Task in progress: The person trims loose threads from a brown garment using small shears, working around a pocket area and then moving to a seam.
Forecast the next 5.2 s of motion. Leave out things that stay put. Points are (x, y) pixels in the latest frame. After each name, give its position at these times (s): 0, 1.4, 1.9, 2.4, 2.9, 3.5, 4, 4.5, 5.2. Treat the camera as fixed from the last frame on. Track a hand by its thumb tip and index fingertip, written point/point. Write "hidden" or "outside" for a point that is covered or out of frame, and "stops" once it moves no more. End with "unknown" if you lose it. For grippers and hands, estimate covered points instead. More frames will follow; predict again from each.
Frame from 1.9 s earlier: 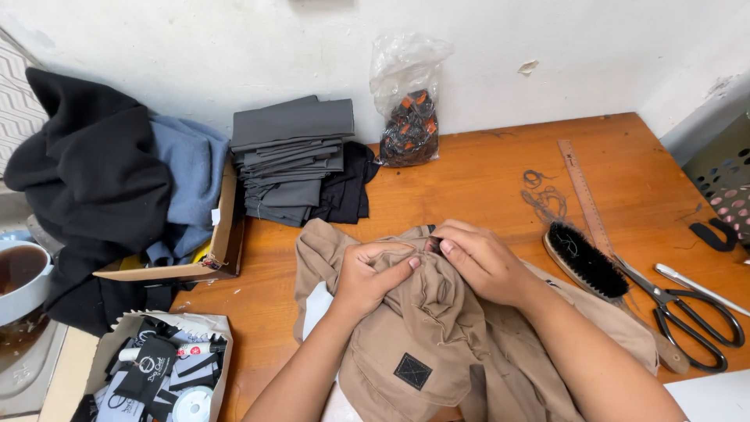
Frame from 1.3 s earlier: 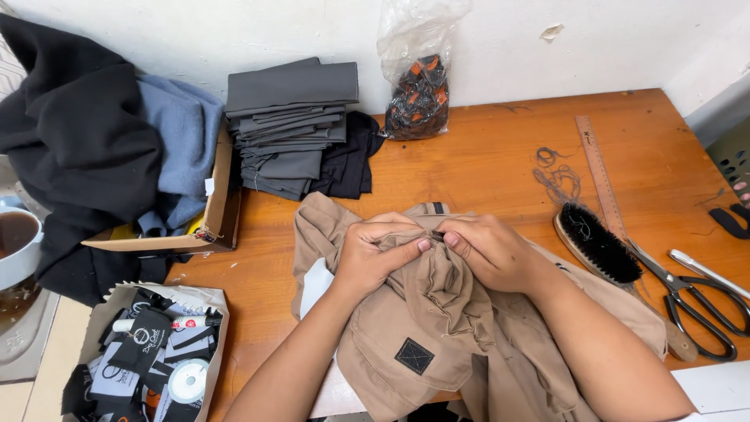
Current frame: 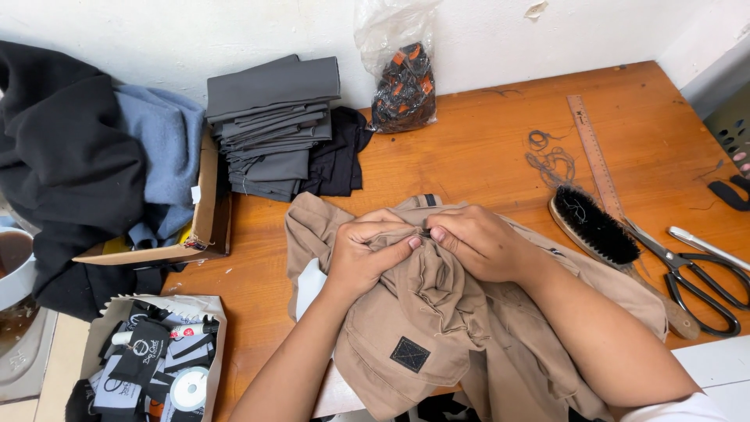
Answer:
small black thread shears: (427, 232) hidden hidden hidden hidden (452, 231) stops
left hand: (421, 242)/(420, 231) (426, 250)/(426, 238) (425, 252)/(425, 240) (426, 254)/(425, 247) (428, 254)/(420, 251) (416, 243)/(413, 241) stops
right hand: (438, 226)/(424, 240) (432, 229)/(450, 254) (432, 229)/(448, 254) (431, 230)/(438, 251) (435, 232)/(421, 243) (428, 230)/(441, 240) stops

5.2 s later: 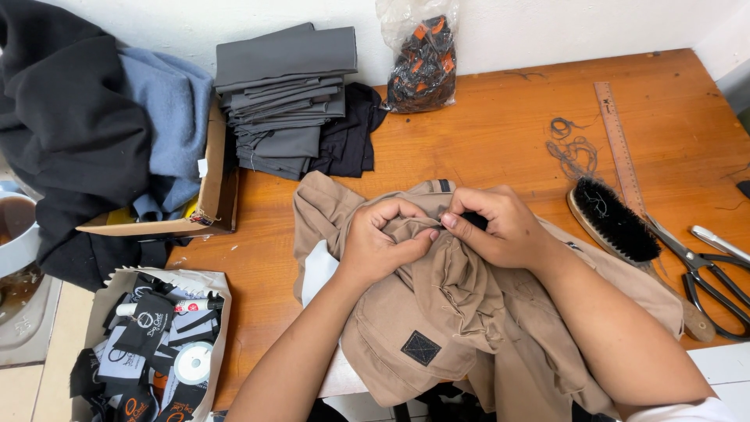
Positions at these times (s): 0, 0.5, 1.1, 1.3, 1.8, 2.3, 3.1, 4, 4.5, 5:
left hand: (435, 233)/(427, 223) (435, 233)/(426, 224) (436, 231)/(427, 223) (436, 232)/(427, 224) (435, 234)/(424, 227) (421, 226)/(414, 223) (424, 230)/(419, 224) (427, 233)/(422, 227) (428, 233)/(421, 228) (434, 234)/(422, 229)

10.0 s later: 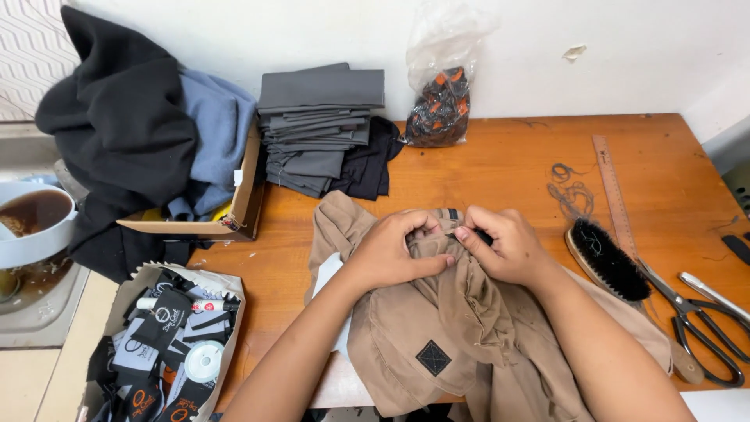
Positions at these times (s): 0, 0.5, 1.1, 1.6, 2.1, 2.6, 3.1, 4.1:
brown garment with black patch: (469, 319) (472, 303) (488, 290) (490, 295) (485, 299) (482, 299) (482, 295) (472, 295)
small black thread shears: (480, 234) (493, 238) (520, 225) (517, 215) (522, 214) (507, 216) (507, 217) (474, 213)
left hand: (448, 259)/(433, 240) (442, 242)/(423, 229) (474, 188)/(465, 204) (469, 221)/(475, 217) (470, 226)/(460, 219) (444, 228)/(451, 219) (462, 228)/(469, 208) (446, 222)/(451, 213)
right hand: (457, 228)/(473, 242) (463, 279)/(465, 236) (487, 246)/(506, 243) (470, 233)/(473, 215) (478, 209)/(482, 208) (462, 224)/(467, 204) (465, 216)/(469, 216) (489, 213)/(460, 205)

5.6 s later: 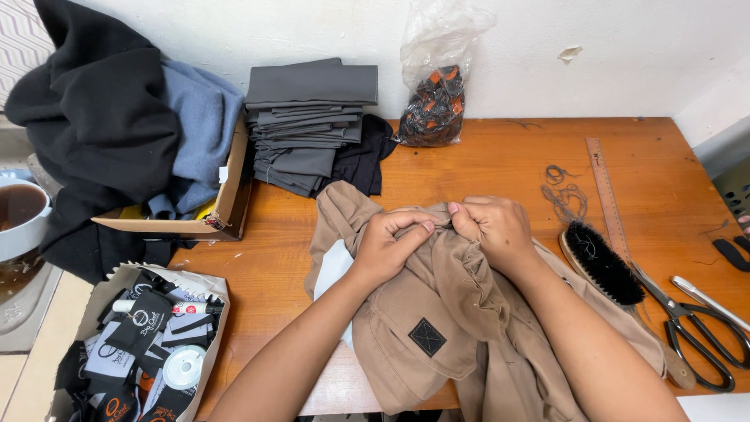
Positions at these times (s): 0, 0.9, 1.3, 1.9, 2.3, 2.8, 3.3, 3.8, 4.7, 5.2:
small black thread shears: hidden (477, 216) (484, 218) (503, 198) (458, 209) hidden hidden hidden hidden hidden
left hand: (433, 225)/(444, 224) (437, 241)/(433, 229) (445, 241)/(447, 219) (437, 232)/(440, 225) stops
right hand: (455, 204)/(480, 232) (435, 231)/(436, 217) (446, 218)/(449, 218) (517, 177)/(497, 185) (466, 201)/(488, 231) (462, 203)/(484, 231) (456, 204)/(479, 232) stops

